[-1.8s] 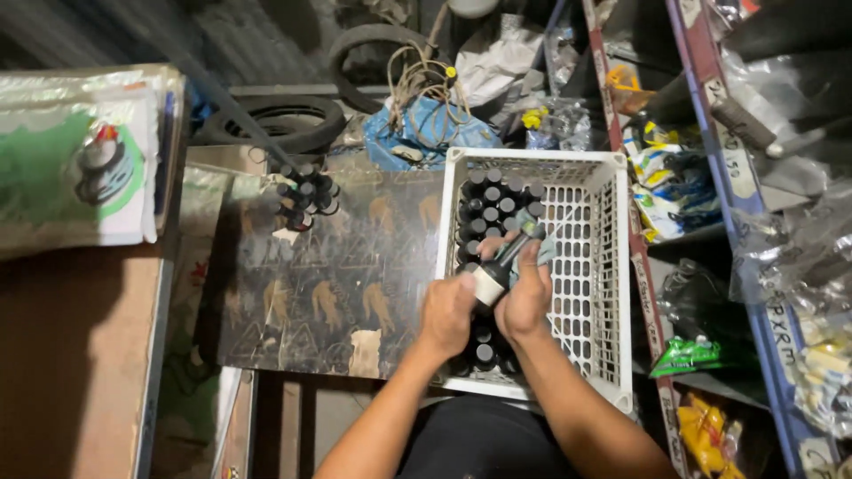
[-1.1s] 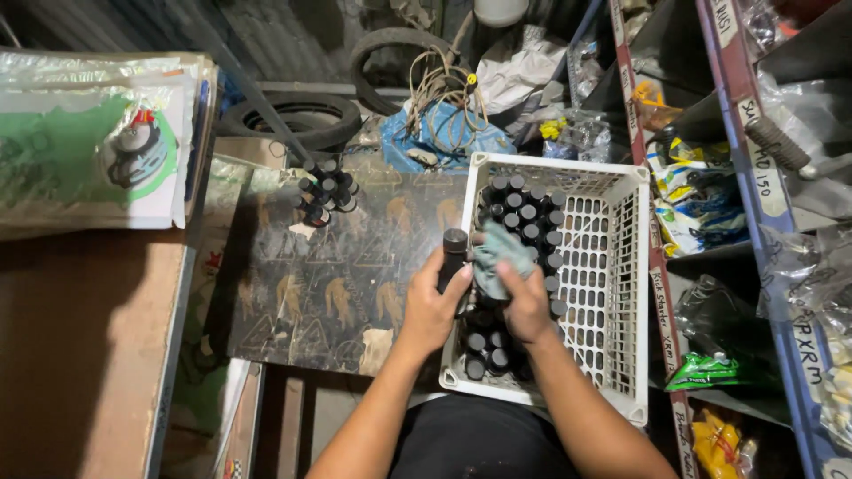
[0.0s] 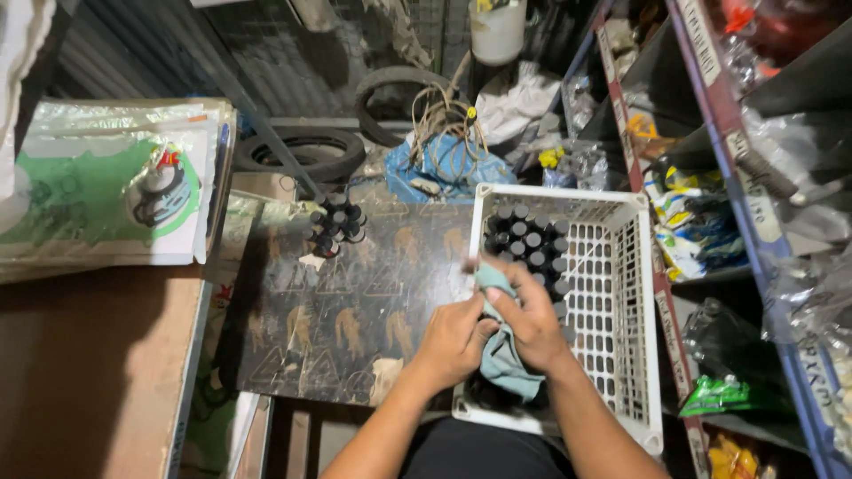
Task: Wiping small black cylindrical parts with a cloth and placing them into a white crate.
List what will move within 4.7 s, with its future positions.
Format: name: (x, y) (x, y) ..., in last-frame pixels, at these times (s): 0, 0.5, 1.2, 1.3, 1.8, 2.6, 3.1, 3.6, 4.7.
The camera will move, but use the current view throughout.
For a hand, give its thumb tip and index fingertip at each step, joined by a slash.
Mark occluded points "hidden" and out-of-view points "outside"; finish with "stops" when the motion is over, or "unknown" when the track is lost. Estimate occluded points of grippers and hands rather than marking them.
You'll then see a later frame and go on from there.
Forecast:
blue-green cloth: (503, 339) (515, 359) (443, 335) (436, 329) (426, 319) (444, 333) (463, 319) (483, 279) (468, 317)
small black bottle: (485, 314) (495, 312) (438, 302) (431, 300) (398, 294) (434, 307) (447, 294) (458, 298) (505, 277)
left hand: (499, 320)/(488, 317) (500, 324)/(503, 321) (430, 306)/(433, 299) (434, 305)/(422, 302) (409, 289)/(405, 295) (437, 310)/(425, 298) (426, 286)/(448, 275) (454, 311)/(460, 290) (455, 292)/(464, 288)
right hand: (484, 290)/(483, 294) (513, 322)/(485, 316) (433, 292)/(424, 299) (428, 276)/(415, 272) (439, 292)/(413, 294) (441, 276)/(419, 281) (497, 275)/(475, 259) (467, 277)/(501, 251) (474, 253)/(474, 291)

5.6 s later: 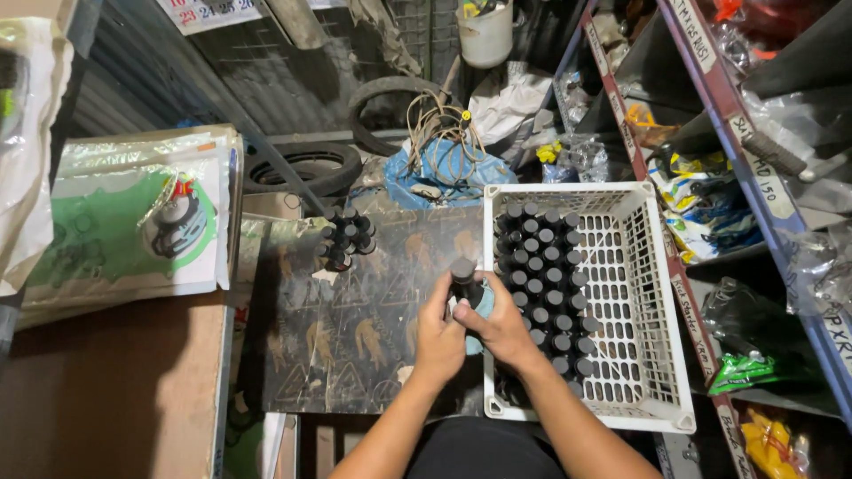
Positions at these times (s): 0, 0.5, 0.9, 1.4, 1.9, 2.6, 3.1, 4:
blue-green cloth: (479, 319) (515, 341) (538, 326) (556, 332) (574, 339) (673, 356) (618, 391) (590, 364)
small black bottle: (463, 282) (507, 316) (530, 310) (537, 326) (576, 319) (661, 344) (609, 380) hidden
left hand: (465, 302)/(466, 268) (521, 293)/(519, 284) (547, 279)/(548, 280) (562, 287)/(555, 307) (603, 291)/(588, 309) (635, 338)/(637, 328) (626, 385)/(618, 376) (562, 350)/(567, 372)
right hand: (444, 313)/(462, 281) (486, 364)/(491, 333) (525, 345)/(522, 325) (500, 349)/(510, 303) (540, 340)/(549, 314) (653, 353)/(652, 341) (609, 402)/(607, 381) (578, 365)/(567, 352)

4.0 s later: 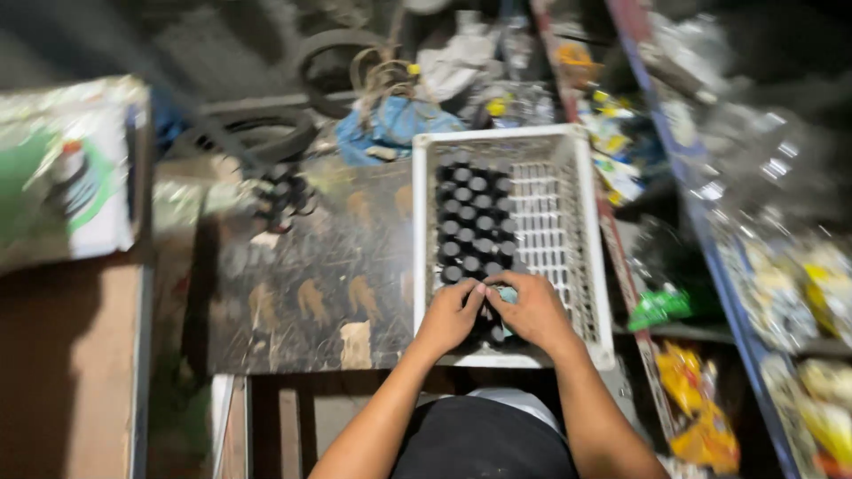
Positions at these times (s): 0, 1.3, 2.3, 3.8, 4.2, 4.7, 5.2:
blue-green cloth: (506, 294) (291, 242) (334, 235) (451, 242) (408, 189) (358, 215) (396, 218)
small black bottle: (270, 220) (260, 203) (314, 214) (425, 280) (391, 244) (360, 259) (388, 269)
left hand: (478, 281)/(485, 303) (272, 214)/(258, 187) (303, 206)/(312, 196) (428, 254)/(432, 282) (387, 236)/(398, 243) (365, 215)/(379, 256) (385, 210)/(397, 249)
right hand: (494, 295)/(486, 285) (270, 233)/(276, 219) (323, 227)/(332, 207) (445, 193)/(465, 230) (435, 148)/(407, 150) (365, 195)/(353, 201) (391, 221)/(392, 244)

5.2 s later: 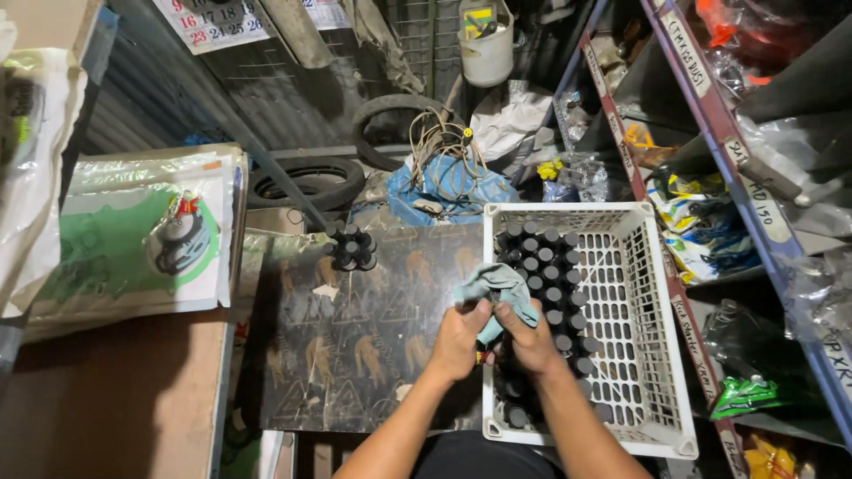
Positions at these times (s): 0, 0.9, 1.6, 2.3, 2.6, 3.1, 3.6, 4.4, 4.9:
blue-green cloth: (497, 294) (538, 330) (546, 333) (445, 344) (419, 355) (448, 351) (527, 348) (539, 350) (462, 342)
small black bottle: (486, 346) (530, 318) (539, 337) (432, 380) (412, 352) (441, 381) (524, 384) (538, 379) (434, 336)
left hand: (487, 286)/(494, 325) (519, 310)/(537, 359) (525, 328)/(526, 373) (415, 334)/(441, 366) (389, 332)/(423, 358) (438, 347)/(441, 369) (510, 327)/(530, 367) (530, 339)/(531, 370) (424, 323)/(439, 325)
right hand: (496, 300)/(490, 320) (560, 323)/(541, 306) (556, 307)/(543, 318) (477, 323)/(446, 346) (425, 357)/(417, 350) (465, 348)/(450, 332) (534, 334)/(509, 319) (544, 324)/(516, 329) (478, 333)/(465, 331)

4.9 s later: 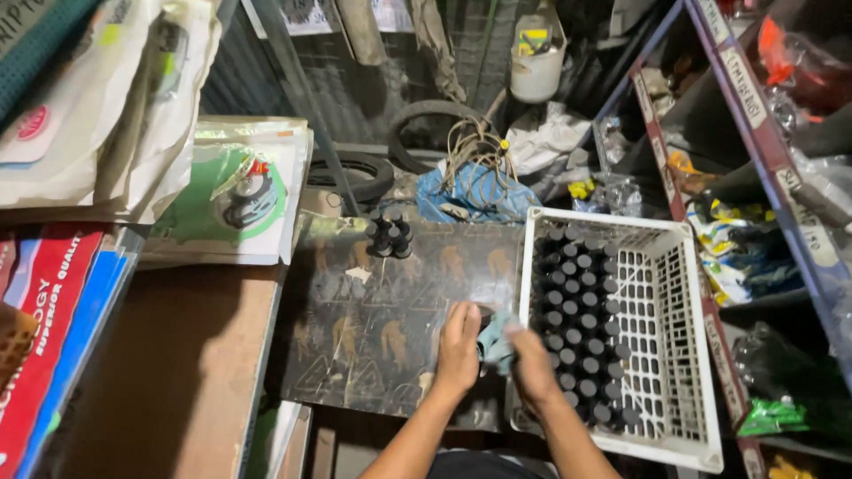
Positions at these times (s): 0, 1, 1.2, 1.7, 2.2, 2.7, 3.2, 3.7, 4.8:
blue-green cloth: (497, 341) (539, 308) (540, 310) (524, 316) (518, 367) (493, 350) (489, 405) (475, 365) (654, 380)
small black bottle: (481, 326) (531, 316) (529, 307) (526, 287) (513, 343) (478, 336) (492, 377) (466, 333) (688, 364)
left hand: (474, 312)/(484, 317) (507, 302)/(545, 302) (531, 343)/(535, 312) (502, 344)/(498, 332) (508, 305)/(521, 341) (458, 301)/(484, 317) (506, 342)/(516, 369) (455, 304)/(464, 334) (661, 345)/(665, 345)
right hand: (514, 333)/(500, 330) (547, 314)/(534, 295) (543, 316)/(534, 308) (517, 328)/(527, 297) (497, 383)/(493, 348) (473, 368)/(478, 343) (489, 406)/(480, 350) (459, 375)/(461, 311) (666, 377)/(673, 353)

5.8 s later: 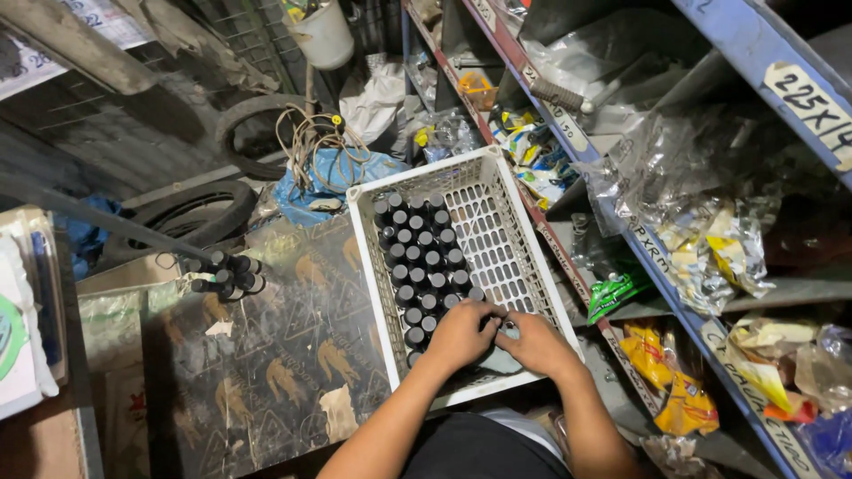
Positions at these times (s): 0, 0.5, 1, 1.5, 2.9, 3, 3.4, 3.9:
blue-green cloth: (502, 354) (467, 332) (304, 357) (238, 298) (326, 333) (326, 342) (340, 354) (341, 354)
bunch of small black bottles: (230, 275) (230, 275) (230, 275) (230, 266) (327, 328) (329, 335) (340, 346) (339, 338)
left hand: (494, 324)/(499, 316) (450, 305)/(459, 297) (293, 332)/(297, 326) (211, 295)/(198, 277) (311, 331)/(307, 314) (313, 343)/(313, 322) (328, 357)/(321, 336) (333, 354)/(315, 327)
right hand: (492, 338)/(504, 333) (447, 312)/(459, 307) (302, 346)/(294, 331) (246, 288)/(234, 255) (321, 341)/(321, 314) (326, 346)/(319, 323) (341, 360)/(335, 331) (344, 359)/(328, 326)

